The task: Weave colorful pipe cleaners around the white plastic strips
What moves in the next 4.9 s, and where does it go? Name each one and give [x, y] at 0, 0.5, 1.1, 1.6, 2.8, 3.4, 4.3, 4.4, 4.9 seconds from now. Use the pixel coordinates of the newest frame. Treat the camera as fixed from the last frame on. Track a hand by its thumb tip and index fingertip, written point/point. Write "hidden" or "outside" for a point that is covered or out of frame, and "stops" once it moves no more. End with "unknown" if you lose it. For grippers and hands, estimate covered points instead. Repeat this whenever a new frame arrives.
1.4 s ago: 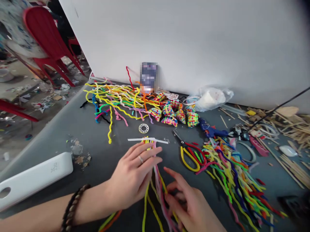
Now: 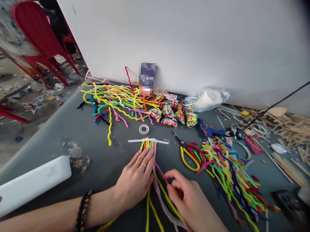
left hand: [153, 171]/[157, 155] [153, 170]/[157, 155] [154, 169]/[158, 154] [154, 170]/[159, 155] [152, 169]/[160, 155] [152, 170]/[160, 155] [153, 168]/[161, 155] [142, 155]/[153, 144] [137, 151]/[147, 148]
right hand: [168, 183]/[163, 182] [165, 158]/[158, 152] [165, 151]/[154, 146] [163, 154]/[154, 144] [164, 154]/[156, 145] [163, 154]/[156, 146] [162, 151]/[152, 142] [166, 161]/[156, 150] [147, 160]/[144, 157]

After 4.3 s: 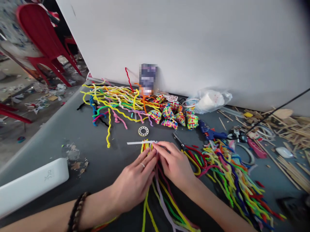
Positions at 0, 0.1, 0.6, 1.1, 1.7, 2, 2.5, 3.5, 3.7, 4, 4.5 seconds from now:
bunch of colorful pipe cleaners on a white strip: [155, 170] [152, 167] [148, 171] [148, 171] [148, 170] [148, 169] [150, 159] [152, 159] [152, 158] stops
left hand: [151, 172]/[160, 159] [140, 158]/[152, 147] [136, 153]/[146, 150] [141, 159]/[148, 157] [139, 149]/[148, 148] [141, 144]/[146, 143] [143, 143]/[147, 138] [145, 142]/[145, 143] [147, 141]/[142, 145] [146, 140]/[144, 142] [147, 145]/[147, 141]
right hand: [161, 154]/[151, 144] [165, 165]/[155, 153] [146, 164]/[143, 160] [144, 164]/[144, 165] [147, 165]/[144, 164] [148, 165]/[147, 164] [145, 174]/[143, 172] [157, 155]/[149, 156] [159, 161]/[147, 158] [157, 161]/[148, 162] [157, 138]/[155, 139]

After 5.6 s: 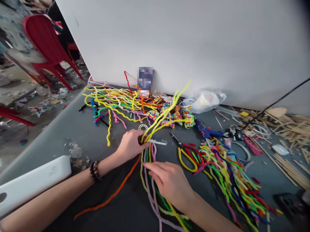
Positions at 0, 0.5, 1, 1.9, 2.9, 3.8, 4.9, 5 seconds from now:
left hand: [150, 143]/[143, 142] [148, 143]/[146, 142] [147, 142]/[148, 140] [147, 162]/[154, 155] [151, 140]/[150, 128] [154, 143]/[150, 143] [152, 138]/[152, 138] [152, 138]/[152, 138]
right hand: [152, 170]/[143, 166] [153, 181]/[153, 176] [153, 181]/[150, 172] [159, 152]/[153, 151] [155, 130]/[156, 132] [166, 137]/[161, 138] [156, 143]/[155, 143] [155, 141]/[154, 142]

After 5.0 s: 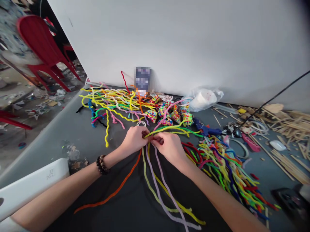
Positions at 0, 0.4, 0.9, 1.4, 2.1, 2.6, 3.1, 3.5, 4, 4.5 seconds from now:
hot pink pipe cleaner: hidden hidden hidden hidden hidden [258, 143] [217, 149] [181, 155] [154, 166] [154, 168]
left hand: [151, 137]/[150, 137] [145, 141]/[146, 136] [145, 141]/[144, 138] [151, 175]/[159, 154] [147, 187]/[168, 164] [156, 182]/[174, 173] [157, 172]/[166, 163] [163, 170]/[168, 155] [127, 166]/[142, 167] [115, 171]/[134, 168]
right hand: [153, 141]/[153, 142] [153, 141]/[152, 143] [153, 141]/[153, 141] [165, 211]/[157, 192] [213, 163]/[205, 159] [246, 141]/[246, 139] unknown

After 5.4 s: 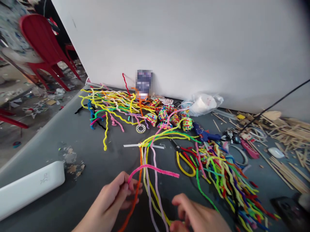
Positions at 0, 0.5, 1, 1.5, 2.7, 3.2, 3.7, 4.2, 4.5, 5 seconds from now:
hot pink pipe cleaner: [148, 166] [147, 161] [147, 156] [146, 152] [147, 147] stops

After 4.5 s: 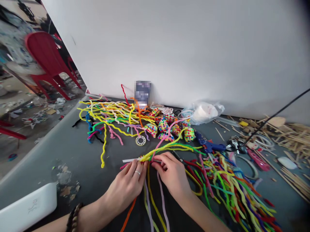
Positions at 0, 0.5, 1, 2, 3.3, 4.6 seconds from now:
bunch of colorful pipe cleaners on a white strip: [149, 168] [149, 169] [150, 170] [151, 174] [150, 174] [148, 175]
right hand: [155, 162]/[153, 161] [156, 163]/[152, 160] [157, 168]/[150, 167] [157, 168]/[150, 170] [157, 170]/[146, 157] [152, 172]/[147, 175]

